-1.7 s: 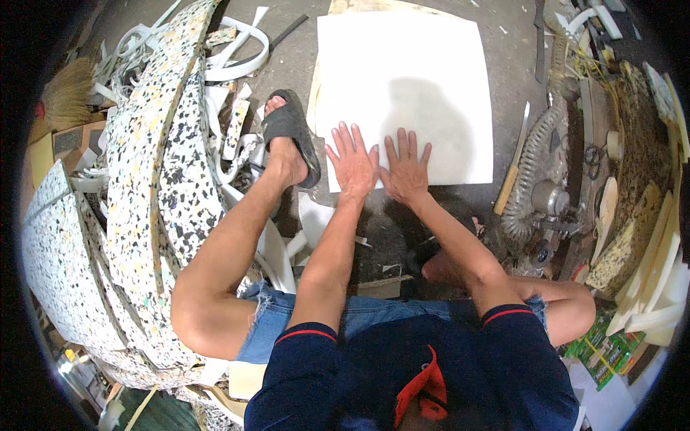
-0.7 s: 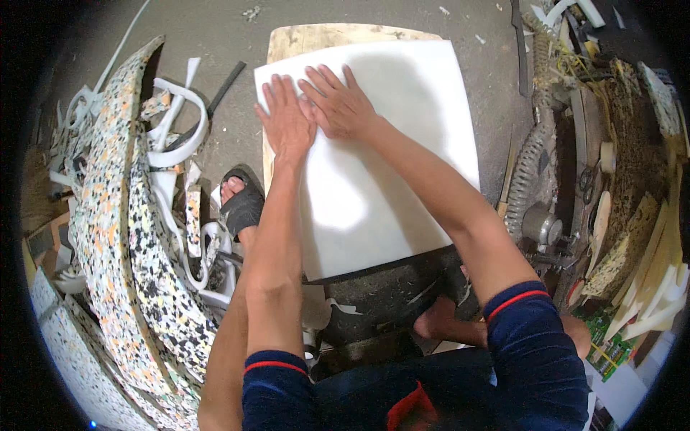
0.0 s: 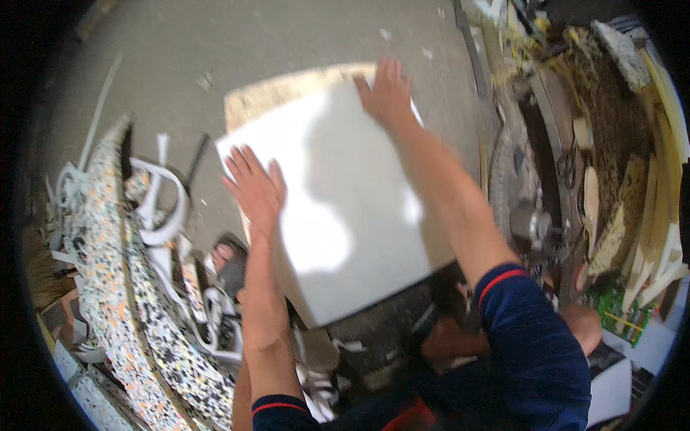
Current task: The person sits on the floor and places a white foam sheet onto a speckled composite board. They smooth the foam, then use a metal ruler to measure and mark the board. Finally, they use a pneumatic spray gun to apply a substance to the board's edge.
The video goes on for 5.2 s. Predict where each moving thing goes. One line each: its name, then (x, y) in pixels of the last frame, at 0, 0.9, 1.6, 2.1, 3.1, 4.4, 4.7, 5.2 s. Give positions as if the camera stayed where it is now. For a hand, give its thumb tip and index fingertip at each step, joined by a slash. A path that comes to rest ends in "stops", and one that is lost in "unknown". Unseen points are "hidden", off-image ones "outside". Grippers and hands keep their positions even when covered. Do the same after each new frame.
speckled foam and plywood board topped with white foam: (340, 199) (340, 199) (340, 199) (347, 189) (394, 218) (341, 207) (346, 214) (349, 212)
left hand: (273, 165)/(243, 150) (310, 234)/(272, 220) (306, 275)/(276, 269) (273, 274)/(285, 276) (289, 301)/(305, 262) (340, 289)/(351, 260) (339, 280)/(351, 251) (357, 260)/(378, 232)
right hand: (358, 82)/(387, 62) (415, 215)/(441, 190) (350, 277)/(358, 245) (371, 269)/(376, 238) (302, 335)/(295, 281) (344, 81)/(367, 59) (361, 87)/(385, 64) (447, 224)/(470, 181)

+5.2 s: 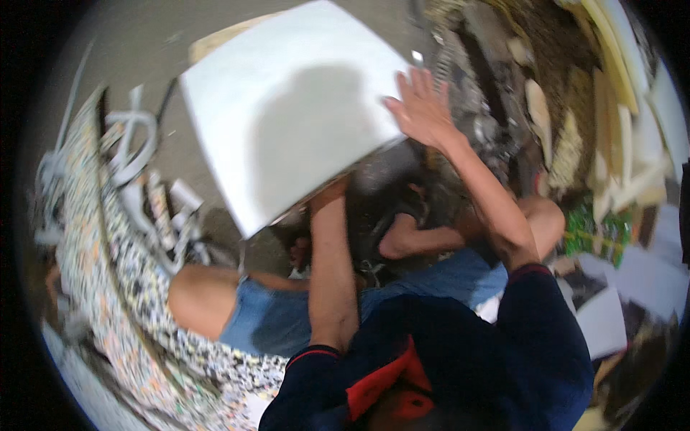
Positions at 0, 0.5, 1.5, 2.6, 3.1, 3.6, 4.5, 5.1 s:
speckled foam and plywood board topped with white foam: (296, 113) (298, 74) (304, 86) (333, 102) (363, 102) (347, 110) (336, 122) (378, 120)
long knife with wooden handle: (418, 62) (418, 62) (418, 62) (418, 62) (418, 91) (415, 98) (539, 192) (542, 216)
left hand: (305, 149)/(322, 123) (276, 113)/(304, 74) (239, 182)/(171, 157) (296, 108)/(261, 3) (275, 166)/(231, 29) (261, 149)/(223, 28) (265, 104)/(230, 2) (336, 168)/(267, 34)
right hand: (381, 103)/(400, 74) (279, 194)/(250, 127) (362, 75)/(378, 16) (521, 114)/(528, 105) (410, 132)/(415, 125) (401, 136)/(418, 127) (521, 222)/(529, 207) (526, 239)/(539, 222)

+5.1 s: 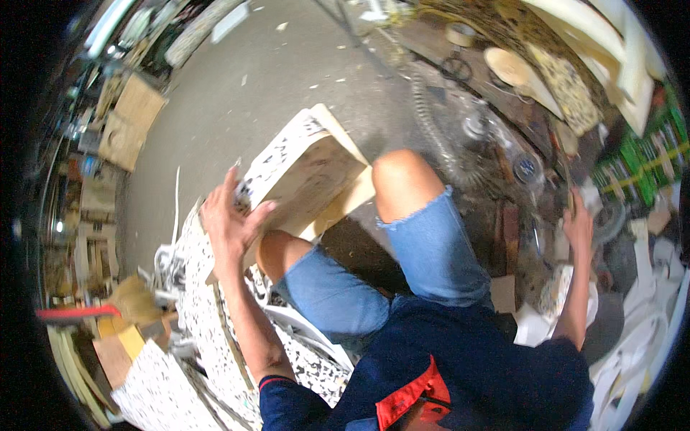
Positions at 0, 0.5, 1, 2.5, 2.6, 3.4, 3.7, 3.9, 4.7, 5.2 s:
speckled foam and plywood board topped with white foam: (296, 178) (289, 210) (286, 213) (290, 209) (290, 210) (286, 197) (287, 198) (287, 198) (287, 198) (302, 190)
long knife with wooden handle: (565, 172) (347, 162) (346, 160) (350, 158) (347, 156) (357, 162) (355, 162) (350, 158) (355, 103) (301, 95)
left hand: (277, 206)/(234, 170) (327, 165)/(284, 142) (325, 161)/(279, 139) (326, 163)/(283, 140) (326, 163)/(283, 139) (306, 134)/(277, 122) (297, 120)/(292, 116) (297, 120)/(293, 119) (195, 317)/(195, 312) (228, 267)/(227, 247)
right hand: (567, 209)/(571, 181) (419, 226)/(407, 195) (428, 219)/(410, 188) (423, 211)/(408, 182) (421, 210)/(406, 181) (420, 217)/(408, 187) (414, 218)/(403, 187) (409, 216)/(399, 185) (378, 147)/(378, 124) (348, 122)/(353, 105)

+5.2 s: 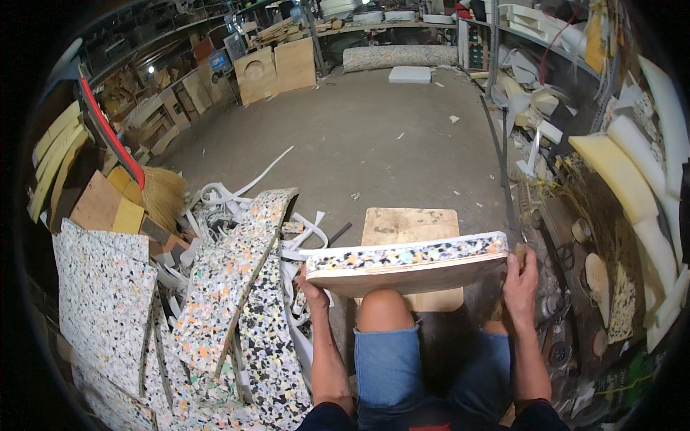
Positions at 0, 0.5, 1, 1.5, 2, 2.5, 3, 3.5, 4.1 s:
speckled foam and plywood board topped with white foam: (408, 267) (391, 235) (375, 256) (378, 263) (377, 270) (383, 272) (386, 273) (390, 271) (396, 268)
long knife with wooden handle: (515, 221) (506, 204) (533, 225) (491, 241) (467, 268) stops
left hand: (301, 273)/(310, 256) (345, 231)/(318, 206) (448, 238)/(420, 204) (450, 246)/(436, 217) (453, 264)/(436, 242) (454, 266)/(442, 234) stops
right hand: (512, 257)/(518, 246) (504, 221)/(501, 222) (527, 264)/(530, 251) (517, 308)/(520, 281) (496, 332)/(500, 306) (497, 332)/(500, 307) (497, 330)/(500, 304) (495, 328)/(496, 303) (489, 326)/(493, 301)

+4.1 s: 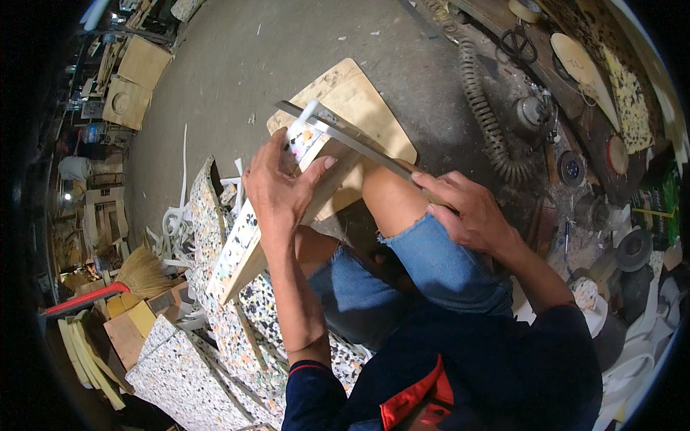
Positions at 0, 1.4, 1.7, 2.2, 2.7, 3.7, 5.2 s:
speckled foam and plywood board topped with white foam: (280, 203) (276, 208) (291, 196) (283, 185) (254, 184) (307, 164) (302, 148)
long knife with wooden handle: (356, 145) (408, 110) (337, 70) (348, 50) (393, 47) (407, 101) (384, 86)
left hand: (330, 159)/(284, 135) (167, 292)/(160, 296) (243, 303)/(243, 282) (212, 289)/(213, 254) (264, 146)/(200, 143) (372, 99)/(322, 79) (367, 100)/(311, 71)
right hand: (435, 207)/(420, 172) (441, 175)/(440, 143) (356, 111)/(358, 91) (351, 82)/(362, 68) (384, 54)/(389, 58) (499, 179)/(490, 143) (485, 156)/(468, 122)

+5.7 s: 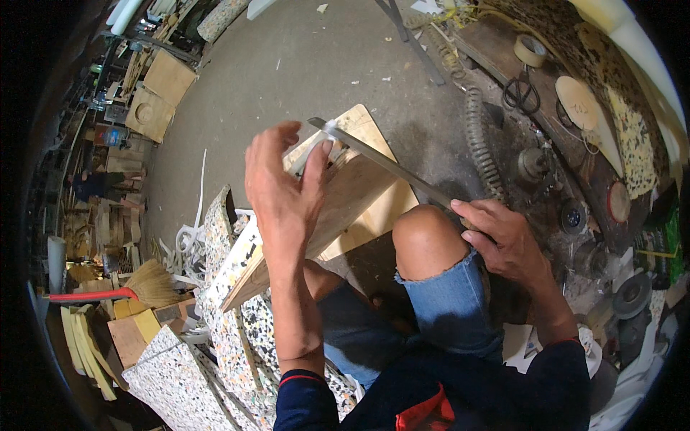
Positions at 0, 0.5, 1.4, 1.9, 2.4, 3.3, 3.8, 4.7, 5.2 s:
speckled foam and plywood board topped with white foam: (307, 213) (268, 249) (304, 223) (285, 224) (261, 266) (279, 257) stops
long knife with wooden handle: (386, 164) (426, 177) (403, 76) (373, 70) (414, 107) (350, 203) (342, 203) stops
left hand: (337, 150)/(303, 128) (344, 129)/(338, 117) (249, 314)/(242, 298) (237, 289)/(235, 262) (304, 204)/(267, 207) (319, 203)/(289, 193) (324, 208)/(294, 193) (320, 208)/(287, 186) (322, 208)/(285, 182)
right hand: (471, 234)/(458, 201) (475, 227)/(459, 198) (426, 133)/(428, 109) (378, 112)/(386, 101) (399, 127)/(409, 110) (432, 259)/(414, 234) (428, 259)/(407, 231) (416, 255)/(398, 226) (416, 258)/(402, 230)

